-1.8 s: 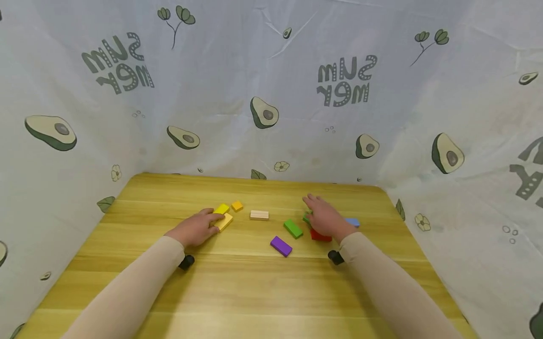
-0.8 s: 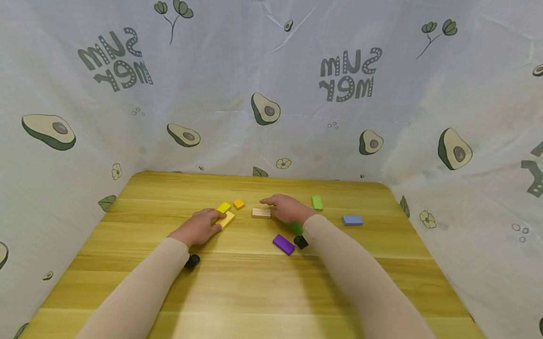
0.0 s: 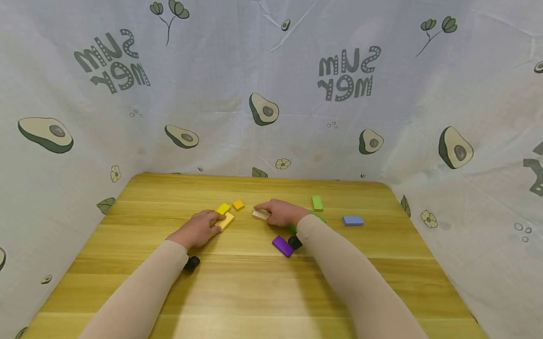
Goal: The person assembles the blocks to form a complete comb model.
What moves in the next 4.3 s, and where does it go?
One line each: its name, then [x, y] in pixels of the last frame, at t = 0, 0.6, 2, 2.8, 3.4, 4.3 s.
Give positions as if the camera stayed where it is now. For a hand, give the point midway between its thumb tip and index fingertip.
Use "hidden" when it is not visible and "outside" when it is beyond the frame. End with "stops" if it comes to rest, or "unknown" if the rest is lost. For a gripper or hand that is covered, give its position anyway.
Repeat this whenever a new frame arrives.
natural wood block: [260, 215] [265, 208] [263, 197] stops
right hand: [269, 215] [274, 209] [276, 198] [279, 197] [307, 194] [329, 203]

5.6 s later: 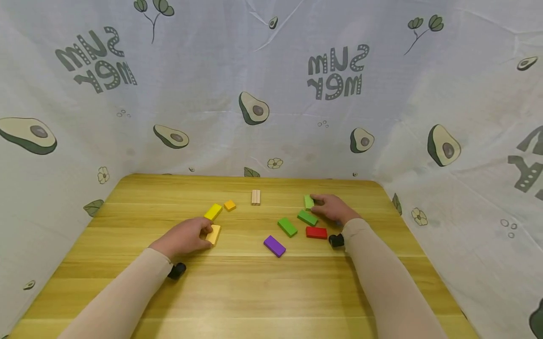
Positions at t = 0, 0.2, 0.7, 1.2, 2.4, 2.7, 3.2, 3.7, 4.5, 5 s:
pale orange rectangular block: [213, 234] [214, 234] [227, 230] [248, 221] [255, 213] stops
left hand: [221, 240] [222, 241] [235, 236] [258, 226] [265, 215] [265, 214] unknown

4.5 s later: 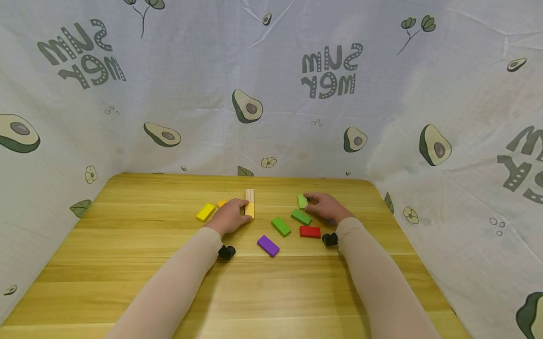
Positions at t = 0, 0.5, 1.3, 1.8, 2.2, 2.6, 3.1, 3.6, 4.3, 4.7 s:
left hand: [260, 211] [261, 210] [262, 211] [262, 211] [260, 210] [233, 204] [217, 215] [214, 214] stops

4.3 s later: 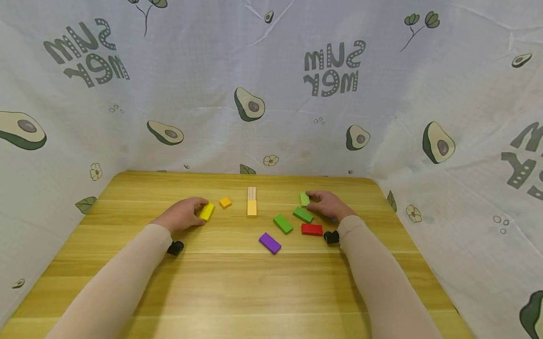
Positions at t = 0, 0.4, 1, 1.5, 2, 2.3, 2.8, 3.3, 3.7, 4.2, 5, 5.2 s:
yellow rectangular block: [206, 212] [207, 213] [212, 216] [231, 223] [243, 226] [246, 227] [249, 228] stops
left hand: [215, 213] [214, 215] [220, 218] [238, 225] [251, 229] [254, 230] [258, 231] [258, 229] stops

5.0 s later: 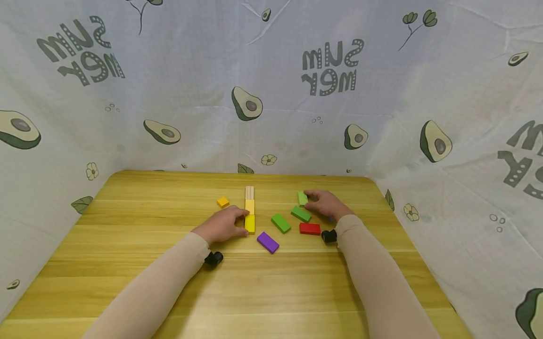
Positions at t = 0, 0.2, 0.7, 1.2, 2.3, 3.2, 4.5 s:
left hand: [258, 225] [258, 224] [258, 224] [256, 220] [230, 203] [230, 203] [234, 206]

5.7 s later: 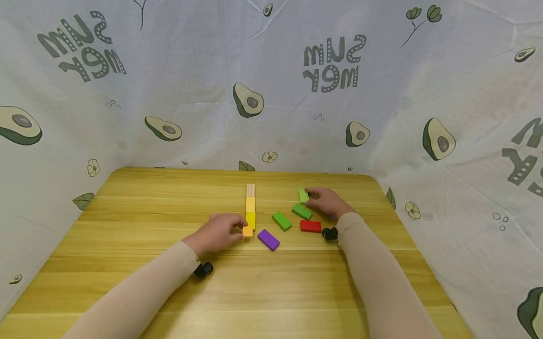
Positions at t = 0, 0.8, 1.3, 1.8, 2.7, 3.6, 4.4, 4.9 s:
left hand: [255, 234] [255, 242] [256, 240] [256, 238] [259, 232] [260, 231] [279, 240] [280, 242]

